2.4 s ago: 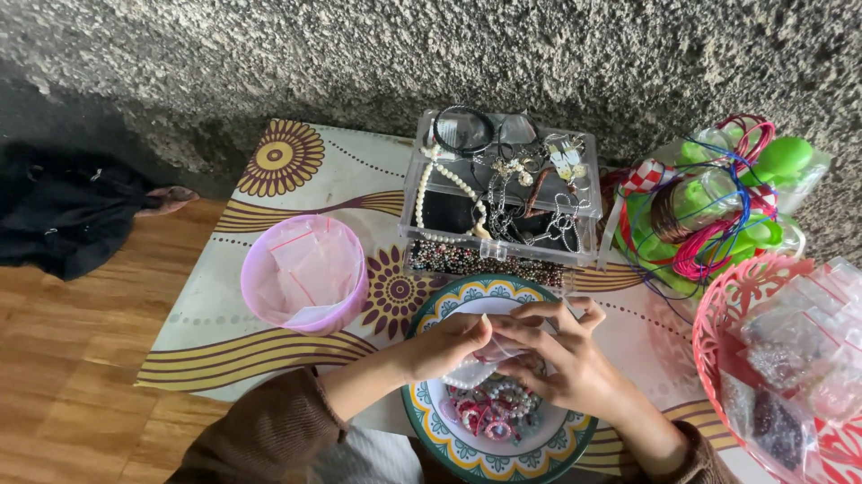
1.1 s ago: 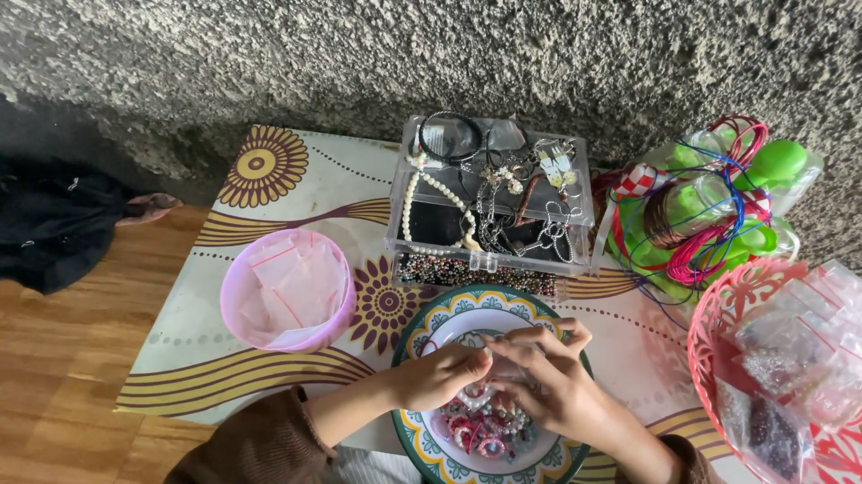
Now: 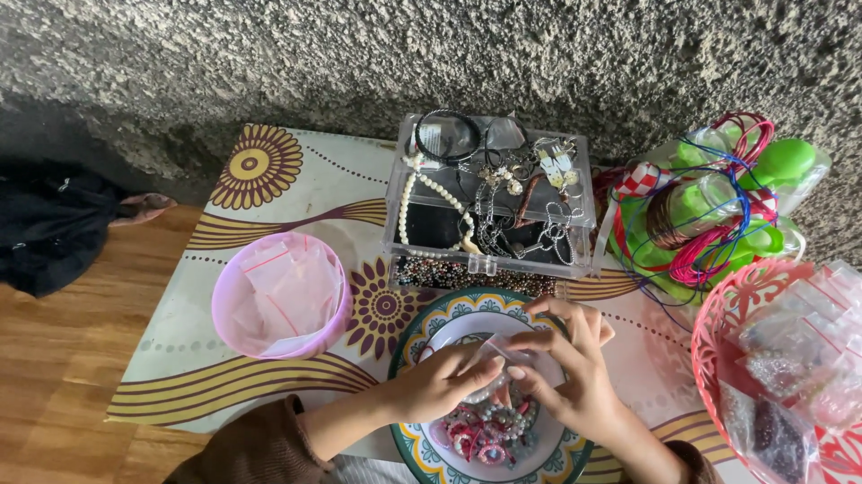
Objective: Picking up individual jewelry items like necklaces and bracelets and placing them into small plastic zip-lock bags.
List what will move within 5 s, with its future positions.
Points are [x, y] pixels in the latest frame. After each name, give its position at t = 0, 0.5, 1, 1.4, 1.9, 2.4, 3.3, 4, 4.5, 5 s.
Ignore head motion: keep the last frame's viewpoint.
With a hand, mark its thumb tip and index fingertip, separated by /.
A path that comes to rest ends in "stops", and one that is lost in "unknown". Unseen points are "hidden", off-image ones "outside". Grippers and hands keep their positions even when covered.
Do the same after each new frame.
small zip-lock bag with white pearl bracelet: [485, 374] [492, 380] [491, 363] [499, 353] [499, 352] [499, 356] [799, 371] [762, 364] stops
left hand: [497, 366]/[514, 382] [503, 405]/[519, 388] [492, 366]/[515, 338] [498, 357]/[496, 345] [494, 355]/[488, 353] [508, 350]/[505, 347] [808, 364]/[799, 352] [745, 330]/[750, 308] [515, 329]/[516, 295] [212, 310]/[201, 325]
right hand: [507, 373]/[508, 347] [504, 402]/[491, 387] [519, 377]/[520, 351] [517, 364]/[524, 352] [520, 358]/[528, 346] [523, 363]/[527, 354] [857, 377]/outside [846, 354]/outside [599, 381]/[609, 326] [328, 305]/[315, 260]

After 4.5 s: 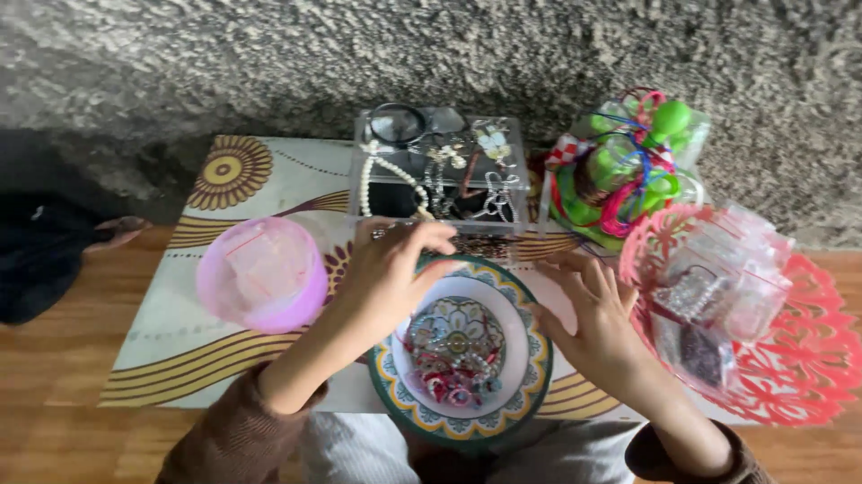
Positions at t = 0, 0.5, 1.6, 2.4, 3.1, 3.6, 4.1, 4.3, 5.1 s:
small clear zip-lock bag with red seal: hidden [238, 269] [423, 271] [407, 275] [395, 262] [424, 292] [425, 306] stops
light blue beaded ring: hidden hidden hidden hidden hidden [469, 255] [449, 278] [439, 281] hidden
left hand: [455, 265]/[452, 235] [190, 273]/[180, 287] [416, 327]/[414, 212] [389, 287]/[433, 245] [368, 263]/[405, 225] [417, 286]/[454, 282] [427, 287]/[454, 289] [421, 278]/[434, 304] [419, 284]/[450, 296]
right hand: [534, 310]/[539, 265] [297, 271]/[283, 232] [441, 247]/[445, 258] [431, 339]/[426, 323] [451, 279]/[444, 276] [486, 250]/[477, 246] [458, 275]/[451, 263] [453, 281]/[452, 264] [429, 323]/[431, 310]

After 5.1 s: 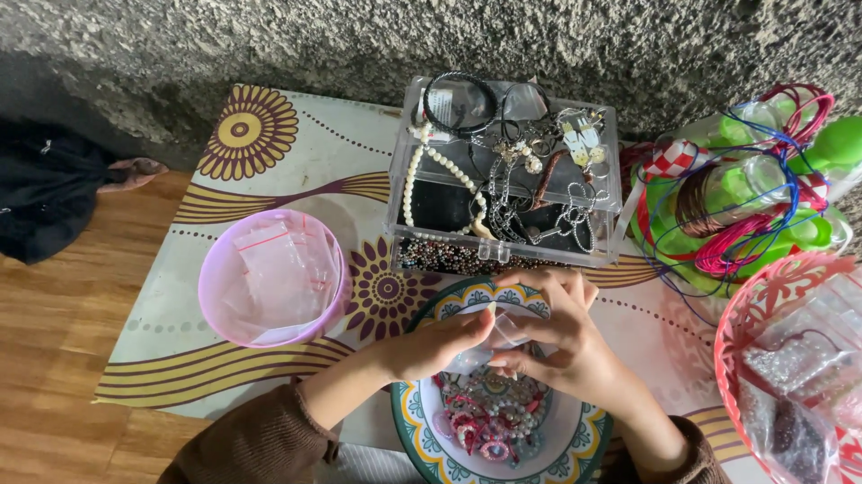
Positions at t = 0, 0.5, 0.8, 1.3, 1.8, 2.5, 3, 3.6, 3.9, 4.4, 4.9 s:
small clear zip-lock bag with red seal: [482, 342] [491, 353] [469, 309] [459, 301] [446, 283] [445, 281] [450, 283] [450, 285] [462, 299] [510, 343] [509, 347]
light blue beaded ring: hidden hidden [448, 336] [443, 331] [438, 313] [436, 310] [438, 313] [438, 314] [448, 324] hidden hidden
pink and blue beaded ring: hidden hidden hidden hidden hidden hidden hidden [517, 327] [565, 313] [535, 335] [523, 341]
silver bead bracelet with red cord: hidden [513, 400] [513, 400] [523, 358] [497, 347] [501, 341] [499, 334] [504, 323] stops
left hand: [485, 319]/[514, 322] [493, 330]/[542, 325] [455, 290]/[511, 311] [434, 272]/[506, 291] [409, 259]/[487, 256] [408, 256]/[485, 253] [410, 259]/[487, 253] [413, 261]/[491, 259] [437, 268]/[510, 281] [501, 343]/[530, 336] [503, 339]/[518, 348]
right hand: [491, 365]/[494, 348] [508, 385]/[499, 346] [526, 435]/[497, 361] [530, 374]/[521, 353] [528, 388]/[520, 359] [509, 354]/[504, 330] [487, 371]/[475, 364] [519, 340]/[524, 337] [571, 310]/[563, 310] [544, 332]/[547, 327] [523, 345]/[534, 338]

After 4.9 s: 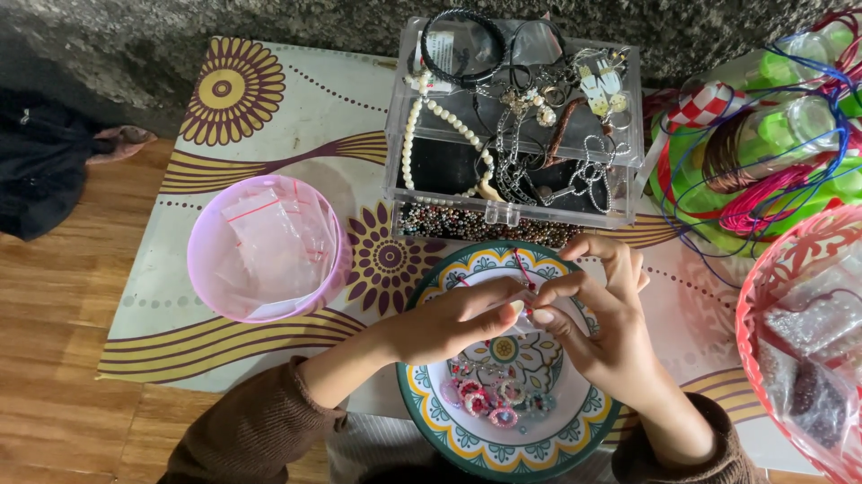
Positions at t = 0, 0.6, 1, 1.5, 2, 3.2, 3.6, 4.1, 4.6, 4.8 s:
small clear zip-lock bag with red seal: [515, 317] [464, 265] [473, 267] [469, 265] [453, 266] [484, 283] [519, 315] [503, 312] [496, 329] [523, 311]
light blue beaded ring: hidden [448, 295] [456, 295] [453, 294] [446, 299] [460, 310] [466, 322] [473, 338] [481, 354] [505, 337]
tiny teal beaded jewelry piece: hidden [540, 392] [540, 392] hidden hidden [576, 273] [539, 305] hidden hidden hidden
left hand: [509, 310]/[525, 318] [444, 241]/[501, 242] [453, 242]/[508, 251] [449, 242]/[508, 248] [427, 218]/[501, 241] [475, 257]/[529, 274] [515, 312]/[545, 301] [502, 287]/[543, 292] [491, 290]/[541, 330] [522, 362]/[544, 342]
right hand: [530, 315]/[541, 308] [531, 374]/[515, 342] [519, 365]/[508, 356] [535, 385]/[537, 380] [541, 398]/[534, 372] [578, 283]/[586, 270] [549, 302]/[549, 293] [576, 301]/[555, 278] [535, 302]/[542, 295] [568, 286]/[572, 279]

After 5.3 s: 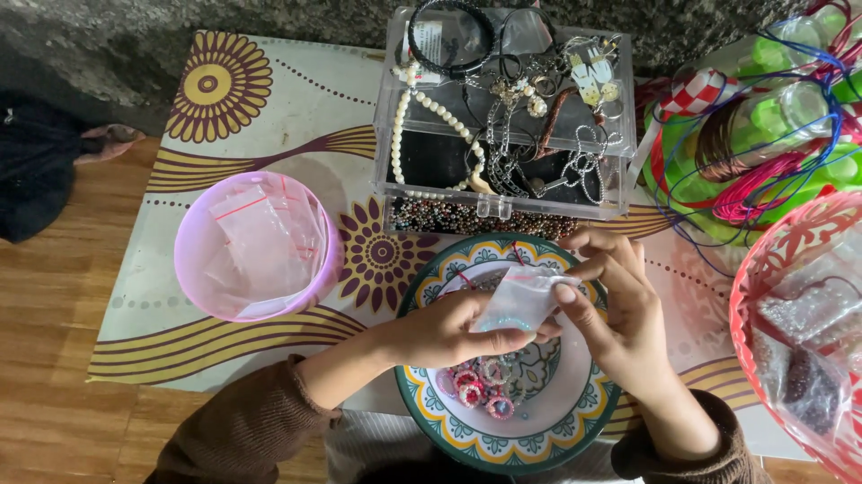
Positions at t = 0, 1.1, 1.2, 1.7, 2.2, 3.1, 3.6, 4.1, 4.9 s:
small clear zip-lock bag with red seal: [520, 301] [521, 307] [512, 309] [522, 313] [517, 295] outside outside outside outside
small clear zip-lock bag with red seal: hidden [249, 236] [249, 236] [249, 236] [249, 236] hidden hidden hidden [216, 245]
left hand: [521, 341]/[545, 330] [520, 311]/[500, 315] [524, 319]/[516, 314] [528, 334]/[515, 332] [533, 302]/[523, 299] outside outside [606, 428]/[589, 354] [242, 293]/[209, 270]
right hand: [557, 286]/[559, 288] [536, 329]/[549, 315] [532, 325]/[545, 316] [534, 334]/[550, 326] [557, 324]/[568, 316] outside outside [616, 354]/[683, 269] [277, 232]/[272, 209]

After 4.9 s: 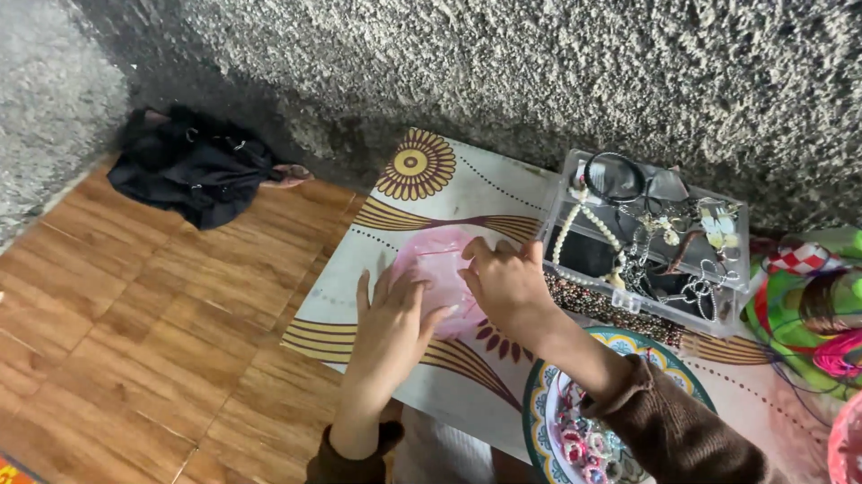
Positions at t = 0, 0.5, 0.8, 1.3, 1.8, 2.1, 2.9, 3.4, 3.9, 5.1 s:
small clear zip-lock bag with red seal: [442, 269] [448, 275] [567, 331] [652, 377] [693, 355] [670, 345] [678, 342] [647, 322] [640, 348] [648, 344]
silver bead bracelet with red cord: [629, 394] [629, 394] [629, 394] [629, 394] [629, 394] [610, 402] [678, 374] [657, 344] [646, 340] [645, 354]
left hand: [454, 307]/[431, 284] [457, 294]/[415, 245] [616, 373]/[549, 258] [686, 406]/[662, 327] [698, 389]/[724, 333] [669, 374]/[687, 317] [670, 370]/[679, 335] [648, 344]/[645, 310] [658, 361]/[670, 339] [653, 352]/[651, 352]
right hand: [468, 272]/[471, 255] [479, 270]/[486, 262] [582, 360]/[630, 340] [655, 412]/[712, 393] [625, 413]/[633, 386] [647, 389]/[643, 378] [727, 377]/[731, 355] [714, 347]/[696, 322] [687, 347]/[680, 323] [682, 346]/[696, 341]

